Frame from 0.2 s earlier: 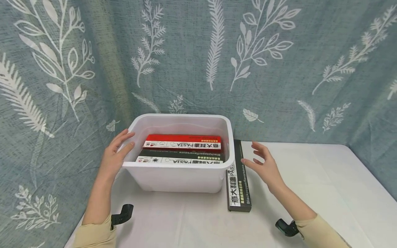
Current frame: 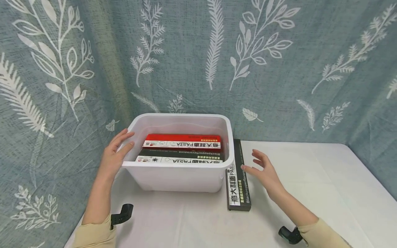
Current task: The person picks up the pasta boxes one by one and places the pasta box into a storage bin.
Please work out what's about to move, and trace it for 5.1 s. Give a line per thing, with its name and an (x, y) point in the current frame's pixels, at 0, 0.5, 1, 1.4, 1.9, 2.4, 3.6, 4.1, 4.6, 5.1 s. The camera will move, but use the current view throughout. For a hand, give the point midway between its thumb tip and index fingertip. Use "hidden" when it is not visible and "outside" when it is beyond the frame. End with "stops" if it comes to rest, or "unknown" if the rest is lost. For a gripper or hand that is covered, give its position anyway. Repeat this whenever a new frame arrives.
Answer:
black pasta box: (237, 173) (237, 173) (237, 173) (237, 173) (237, 173) (239, 172) (260, 161) (271, 148) (273, 131) (232, 145)
right hand: (239, 157) (236, 172) (232, 182) (227, 185) (226, 186) (234, 186) (263, 163) (286, 152) (302, 142) (267, 139)

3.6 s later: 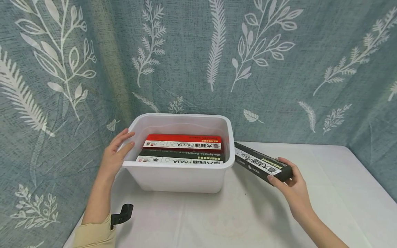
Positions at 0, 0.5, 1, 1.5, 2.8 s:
black pasta box: (261, 163) (272, 150) (274, 132) (233, 146) (178, 154)
right hand: (263, 164) (287, 153) (303, 144) (268, 141) unknown

